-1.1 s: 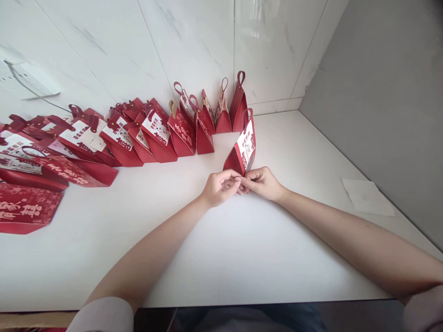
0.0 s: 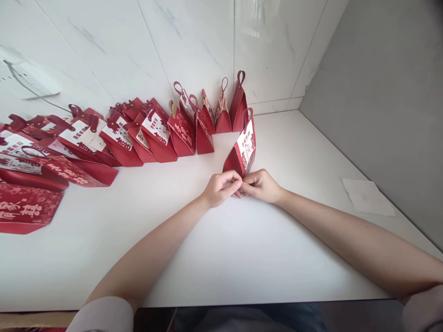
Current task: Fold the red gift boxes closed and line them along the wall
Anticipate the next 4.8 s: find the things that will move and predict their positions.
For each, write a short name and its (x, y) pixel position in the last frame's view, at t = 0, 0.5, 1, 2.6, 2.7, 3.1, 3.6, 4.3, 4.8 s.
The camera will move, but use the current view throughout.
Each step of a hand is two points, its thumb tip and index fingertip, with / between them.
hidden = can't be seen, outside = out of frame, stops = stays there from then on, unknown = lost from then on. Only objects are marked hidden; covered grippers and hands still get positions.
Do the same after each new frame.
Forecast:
red gift box with white label and window: (242, 153) (242, 153) (231, 151) (232, 152) (230, 157) (232, 158) stops
left hand: (243, 182)/(241, 186) (233, 173)/(230, 168) (216, 158)/(219, 159) (225, 168)/(223, 146) (233, 177)/(231, 150) (223, 171)/(233, 151) (228, 176)/(229, 150) stops
right hand: (236, 187)/(247, 197) (247, 171)/(255, 182) (249, 160)/(244, 153) (243, 177)/(237, 157) (242, 181)/(233, 166) (240, 176)/(242, 147) stops

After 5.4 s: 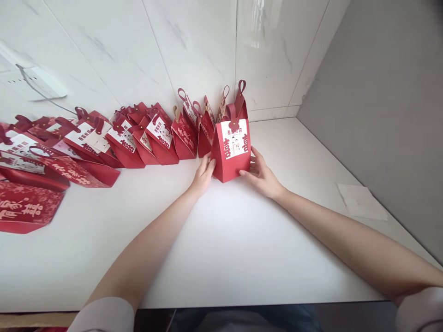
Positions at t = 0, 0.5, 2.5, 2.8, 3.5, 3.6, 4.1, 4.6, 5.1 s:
red gift box with white label and window: (232, 150) (230, 161) (229, 164) (230, 164) (230, 163) (228, 165) (233, 171) (232, 167) (235, 165)
left hand: (215, 160)/(216, 150) (216, 164)/(218, 148) (214, 163)/(219, 155) (215, 163)/(219, 154) (214, 162)/(220, 155) (213, 162)/(221, 155) (212, 159)/(214, 149) (220, 171)/(225, 158) (208, 165)/(226, 162)
right hand: (242, 173)/(250, 146) (247, 165)/(247, 167) unknown

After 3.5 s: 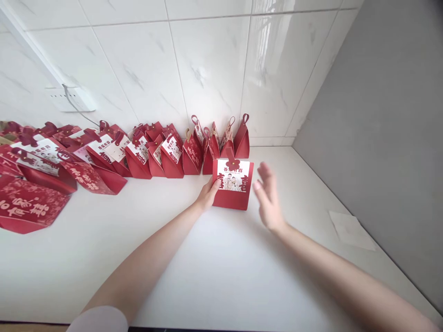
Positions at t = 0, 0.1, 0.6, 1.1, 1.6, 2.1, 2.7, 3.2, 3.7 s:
red gift box with white label and window: (233, 183) (231, 184) (235, 190) (234, 186) (237, 185) (237, 184) (244, 176) (239, 184) (238, 181)
left hand: (218, 180)/(224, 174) (217, 180)/(224, 175) (217, 177)/(219, 168) (224, 189)/(228, 178) (213, 182)/(229, 181) (214, 182)/(228, 180) (226, 185)/(230, 176) (236, 203)/(225, 168) (239, 203)/(221, 168)

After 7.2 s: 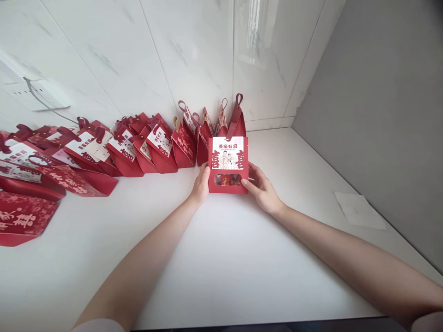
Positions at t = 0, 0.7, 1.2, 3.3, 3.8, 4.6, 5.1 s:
red gift box with white label and window: (228, 165) (227, 175) (225, 186) hidden hidden hidden hidden
left hand: (208, 166)/(215, 162) (208, 170)/(209, 158) (218, 184)/(224, 151) unknown
right hand: (244, 180)/(245, 161) (253, 172)/(248, 162) (249, 174)/(245, 164) (245, 187)/(246, 179) (242, 188)/(244, 180) (241, 184)/(240, 180) (240, 184)/(238, 179)

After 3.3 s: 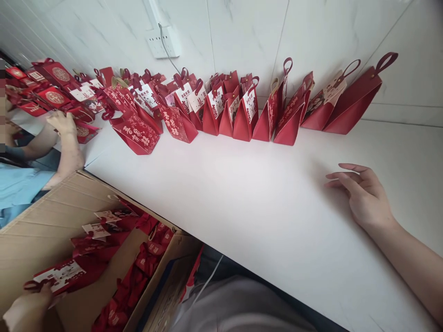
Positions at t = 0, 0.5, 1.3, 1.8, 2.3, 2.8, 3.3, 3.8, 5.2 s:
red gift box with white label and ribbon: (246, 113) (246, 113) (246, 113) (247, 106) (276, 127) (310, 152) (314, 153) (338, 171) (333, 171)
right hand: (336, 174)/(338, 167) (332, 174)/(333, 167) (331, 169)/(328, 164) (331, 169)/(326, 163) (333, 168)/(326, 163) (345, 163)/(338, 145) (341, 165)/(334, 153) (374, 170)/(424, 144) (353, 171)/(388, 139)

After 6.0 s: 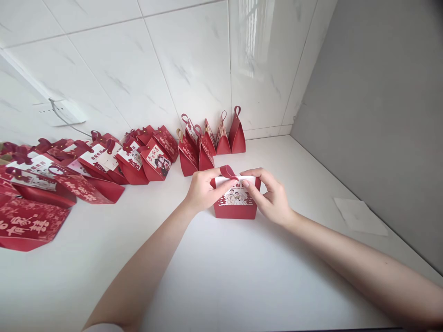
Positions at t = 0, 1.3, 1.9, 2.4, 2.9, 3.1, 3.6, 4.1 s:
red gift box with white label and ribbon: (235, 196) (237, 200) (237, 202) stops
left hand: (235, 182)/(235, 180) (237, 185)/(236, 186) (234, 185)/(234, 188) (231, 186)/(230, 192) (234, 188)/(231, 192) (234, 188)/(228, 194) (238, 187)/(239, 190) (243, 188)/(242, 190)
right hand: (246, 182)/(242, 179) (244, 185)/(243, 184) (241, 187)/(242, 187) (241, 186)/(240, 186) (240, 186)/(241, 186) (242, 186)/(241, 187) (242, 192)/(229, 183) (249, 179)/(237, 167)

